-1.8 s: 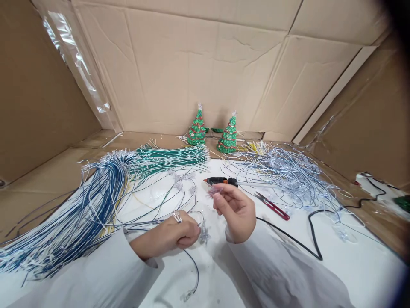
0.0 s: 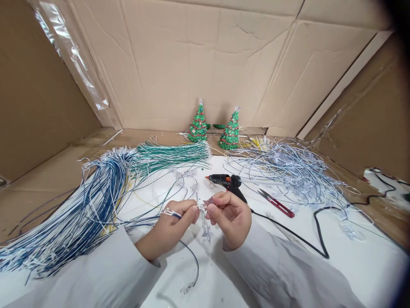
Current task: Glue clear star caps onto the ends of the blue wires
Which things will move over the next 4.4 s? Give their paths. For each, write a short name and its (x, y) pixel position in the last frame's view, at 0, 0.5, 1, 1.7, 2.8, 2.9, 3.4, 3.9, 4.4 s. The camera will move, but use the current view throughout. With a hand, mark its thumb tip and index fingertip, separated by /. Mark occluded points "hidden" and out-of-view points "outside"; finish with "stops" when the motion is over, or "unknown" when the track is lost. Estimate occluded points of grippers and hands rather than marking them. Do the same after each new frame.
black hot glue gun: (229, 182) (229, 182) (229, 182) (229, 182) (226, 180) (223, 174) (199, 162) (220, 173) (234, 185)
small bunch of blue wires: (173, 214) (174, 215) (175, 216) hidden (176, 201) (177, 201) (177, 199) (175, 195) (168, 195)
clear star cap: (204, 206) (207, 206) (207, 208) (199, 190) (199, 190) (199, 190) hidden hidden hidden
clear star cap: hidden hidden hidden hidden hidden hidden hidden (202, 190) (188, 189)
right hand: (209, 206)/(214, 205) (209, 208)/(215, 211) (210, 209)/(216, 212) (209, 203)/(211, 186) (223, 188)/(225, 191) (218, 180)/(217, 183) (197, 176)/(195, 172) (206, 189)/(211, 186) (222, 190)/(219, 197)

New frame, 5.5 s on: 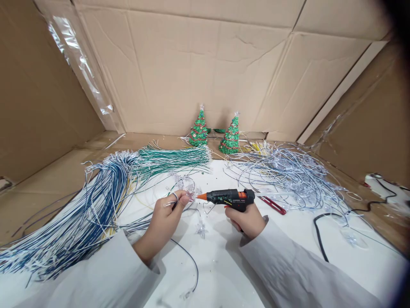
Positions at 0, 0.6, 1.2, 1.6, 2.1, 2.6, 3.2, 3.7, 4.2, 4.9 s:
black hot glue gun: hidden (227, 206) (232, 191) stops
small bunch of blue wires: (172, 202) (169, 202) (174, 209) (179, 211) (187, 214) (186, 222) (188, 229) stops
clear star cap: (192, 196) (192, 196) (197, 205) (199, 208) (203, 211) (213, 202) (211, 203) (209, 208) (210, 211) (209, 213)
left hand: (188, 196)/(190, 202) (189, 194)/(190, 207) (194, 200)/(194, 215) (198, 206)/(194, 221) (202, 211)/(201, 221) (205, 217)/(191, 232) (208, 227)/(190, 239) (206, 223)/(191, 240) (201, 220)/(187, 234) (203, 221)/(188, 236)

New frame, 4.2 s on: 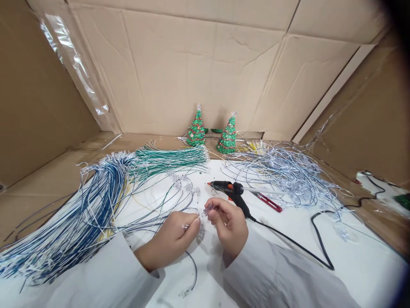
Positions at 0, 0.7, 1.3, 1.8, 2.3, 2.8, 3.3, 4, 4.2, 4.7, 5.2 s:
white pen with dark tip: hidden hidden hidden hidden hidden (292, 262) (320, 256) (254, 253) (261, 244) (251, 237) (253, 238)
small bunch of blue wires: (186, 226) (188, 228) (188, 227) (182, 221) (180, 218) (178, 216) (183, 222) (180, 220) (177, 213) (180, 215) (182, 215)
clear star cap: (208, 210) (207, 212) (208, 211) (205, 205) (205, 209) (202, 207) (203, 206) (204, 213) (198, 200) (201, 215) (200, 229)
left hand: (200, 219)/(185, 234) (201, 221)/(187, 236) (201, 219)/(187, 235) (199, 214)/(185, 232) (196, 210)/(186, 232) (195, 209)/(187, 233) (197, 214)/(189, 236) (196, 217)/(182, 239) (192, 205)/(182, 228) (200, 210)/(197, 231) (200, 210)/(197, 234)
right hand: (210, 209)/(206, 211) (211, 210)/(205, 213) (211, 208)/(205, 211) (236, 216)/(234, 218) (288, 239)/(296, 247) (296, 274)/(311, 286) (275, 274)/(271, 269) (232, 223)/(222, 207) (236, 222)/(219, 214) stops

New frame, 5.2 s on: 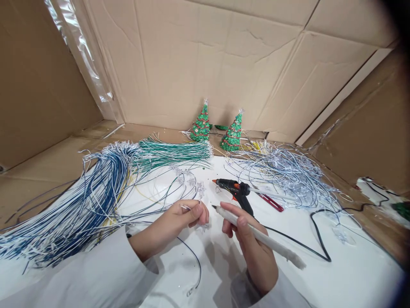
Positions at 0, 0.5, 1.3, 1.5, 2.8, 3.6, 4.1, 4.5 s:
white pen with dark tip: (258, 234) (235, 239) (233, 241) (231, 244) (260, 227) (249, 218) (249, 219) (242, 217)
small bunch of blue wires: (186, 207) (189, 220) (192, 212) (190, 211) (187, 216) stops
clear star cap: (205, 222) (211, 221) (213, 224) (211, 227) (209, 233) stops
left hand: (206, 204)/(202, 227) (212, 226)/(194, 246) (214, 222)/(209, 221) (212, 223)/(209, 221) (210, 234)/(208, 232) (212, 242)/(208, 237) stops
right hand: (239, 217)/(222, 206) (218, 231)/(215, 219) (213, 232)/(220, 234) (212, 236)/(217, 236) (232, 220)/(224, 212) (229, 219)/(219, 224) (229, 217)/(219, 225) (226, 212)/(218, 224)

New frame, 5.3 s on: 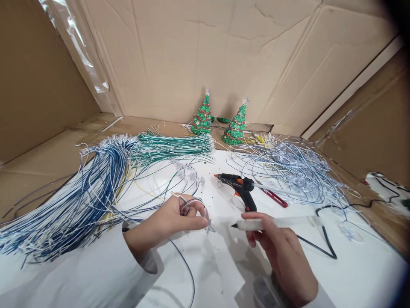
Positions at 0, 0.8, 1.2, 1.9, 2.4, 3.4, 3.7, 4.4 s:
white pen with dark tip: (275, 223) (241, 277) (244, 279) (245, 279) (247, 283) (268, 257) stops
right hand: (262, 216)/(242, 218) (234, 267)/(226, 253) (241, 265)/(225, 257) (237, 264)/(227, 270) (241, 279)/(230, 273) (247, 236)/(242, 237) (255, 234)/(247, 232) (250, 238)/(243, 239)

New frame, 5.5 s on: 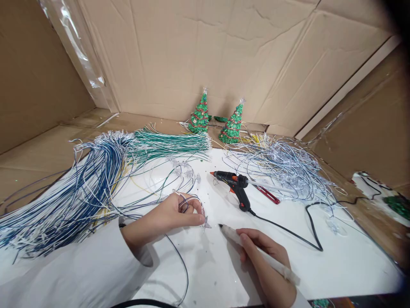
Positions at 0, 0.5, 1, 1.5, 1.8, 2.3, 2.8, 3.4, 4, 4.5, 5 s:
white pen with dark tip: (258, 252) (258, 252) (258, 254) (241, 269) (238, 270) (260, 265) (247, 261) hidden hidden (230, 242) (230, 242)
small bunch of blue wires: (185, 200) (185, 200) (185, 200) (185, 200) (185, 199) (185, 199) (184, 200) (184, 203) (156, 179) (169, 181) (158, 166)
clear star cap: (206, 223) (206, 224) (206, 224) (206, 224) (206, 222) (206, 222) (206, 223) (207, 224) (217, 208) (207, 196) (207, 196)
left hand: (210, 220)/(198, 218) (208, 222)/(198, 219) (208, 220)/(199, 218) (208, 221)/(199, 219) (207, 219)/(198, 217) (208, 219)/(198, 217) (207, 219)/(199, 218) (208, 220)/(203, 217) (169, 173)/(177, 185) (177, 179)/(183, 200) (163, 167)/(167, 173)
right hand: (239, 232)/(235, 234) (240, 231)/(236, 235) (239, 233)/(236, 235) (231, 267)/(222, 257) (228, 259)/(219, 262) (241, 253)/(232, 246) (238, 249)/(226, 239) (204, 234)/(205, 210) (217, 210)/(213, 206) (245, 205)/(251, 199) (228, 187)/(230, 192)

